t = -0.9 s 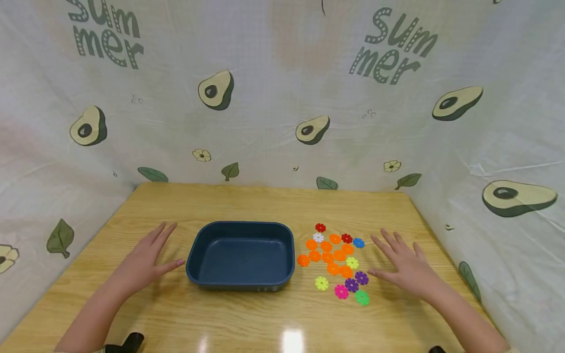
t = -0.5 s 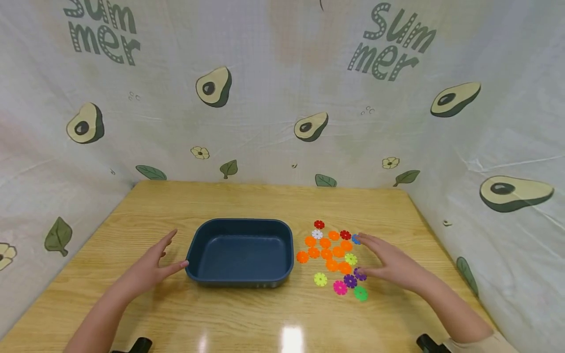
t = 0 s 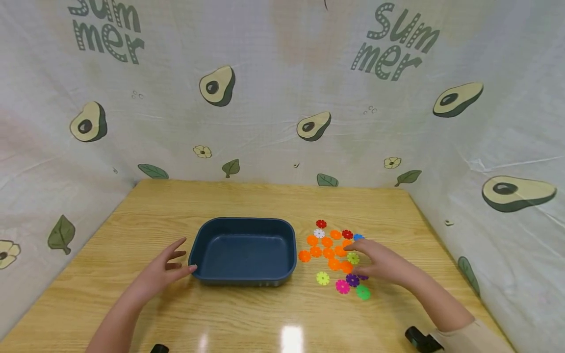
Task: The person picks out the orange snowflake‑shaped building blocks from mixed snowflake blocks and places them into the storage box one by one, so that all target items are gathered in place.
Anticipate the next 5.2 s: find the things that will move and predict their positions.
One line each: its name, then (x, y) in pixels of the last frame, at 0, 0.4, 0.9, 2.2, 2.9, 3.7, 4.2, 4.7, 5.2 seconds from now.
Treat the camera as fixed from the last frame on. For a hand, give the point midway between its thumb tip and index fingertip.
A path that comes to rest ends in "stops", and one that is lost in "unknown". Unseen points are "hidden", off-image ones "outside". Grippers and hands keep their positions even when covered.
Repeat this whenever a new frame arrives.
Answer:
orange snowflake block: (347, 267) (347, 267) (347, 267) (346, 266) (346, 261) (314, 241) (288, 235) (262, 234) (243, 232)
right hand: (351, 265) (349, 270) (349, 271) (350, 270) (350, 264) (317, 245) (289, 239) (263, 236) (244, 234)

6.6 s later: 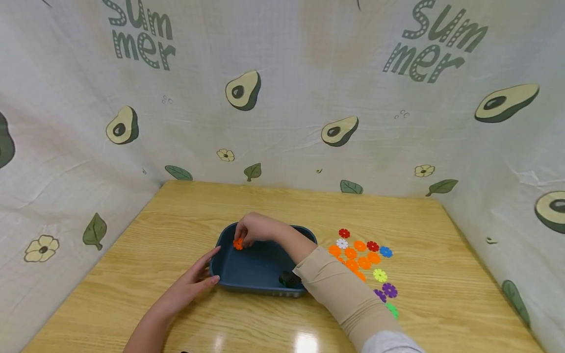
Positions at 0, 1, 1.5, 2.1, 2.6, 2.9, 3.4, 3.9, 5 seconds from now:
right hand: (238, 247) (238, 253) (238, 257) (239, 255) (237, 255) (238, 253) (254, 253) (278, 257) (335, 267)

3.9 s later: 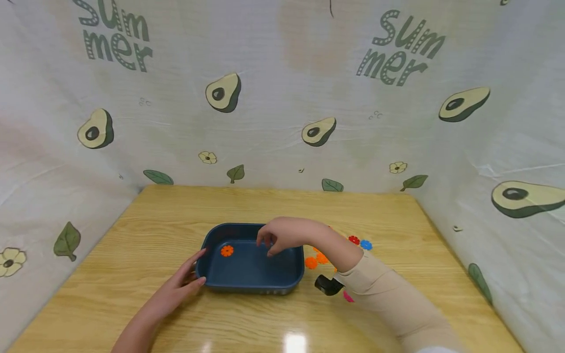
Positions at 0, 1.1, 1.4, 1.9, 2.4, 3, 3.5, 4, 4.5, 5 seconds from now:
orange snowflake block: (311, 263) (311, 263) (311, 263) (311, 263) (311, 261) (310, 261) (310, 260) (311, 260) (316, 259) (313, 246)
right hand: (263, 255) (318, 261) (317, 262) (312, 267) (313, 267) (312, 267) (313, 267) (313, 267) (318, 265) (314, 250)

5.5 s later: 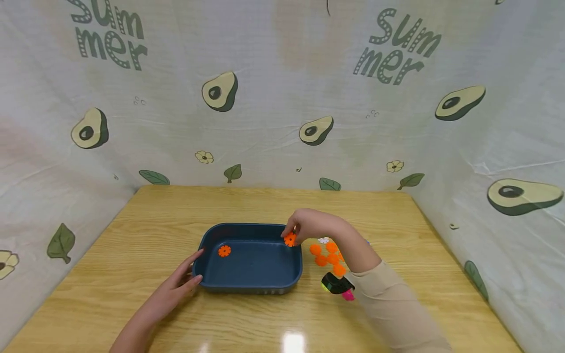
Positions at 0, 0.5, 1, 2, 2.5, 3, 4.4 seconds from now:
orange snowflake block: (290, 239) (267, 238) (249, 238) (226, 244) (222, 252) (221, 258) (218, 265)
right hand: (290, 245) (268, 242) (248, 242) (225, 248) (221, 256) (219, 263) (217, 270)

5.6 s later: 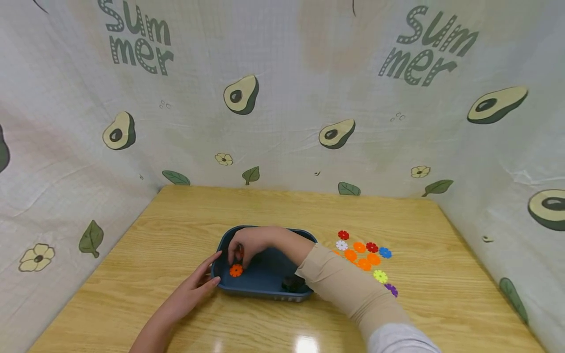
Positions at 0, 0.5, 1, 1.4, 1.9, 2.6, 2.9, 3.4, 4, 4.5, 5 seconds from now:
right hand: (236, 270) (254, 267) (275, 265) (293, 264) (319, 265) (347, 279) (353, 285) (361, 291) (362, 289) stops

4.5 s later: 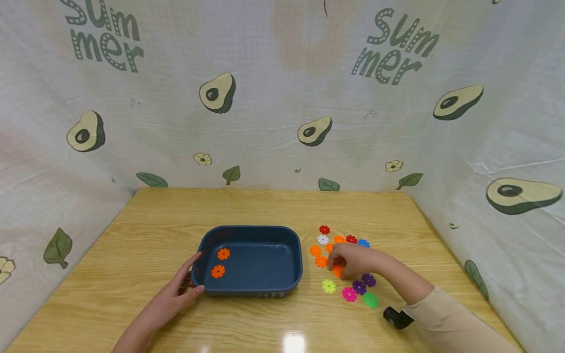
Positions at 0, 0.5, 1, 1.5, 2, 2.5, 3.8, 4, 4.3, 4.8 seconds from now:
orange snowflake block: (338, 271) (339, 271) (339, 270) (340, 267) (333, 261) (316, 251) (259, 240) (254, 240) (247, 240) (236, 242)
right hand: (340, 279) (340, 278) (342, 279) (340, 278) (334, 271) (317, 261) (260, 244) (255, 245) (247, 245) (236, 244)

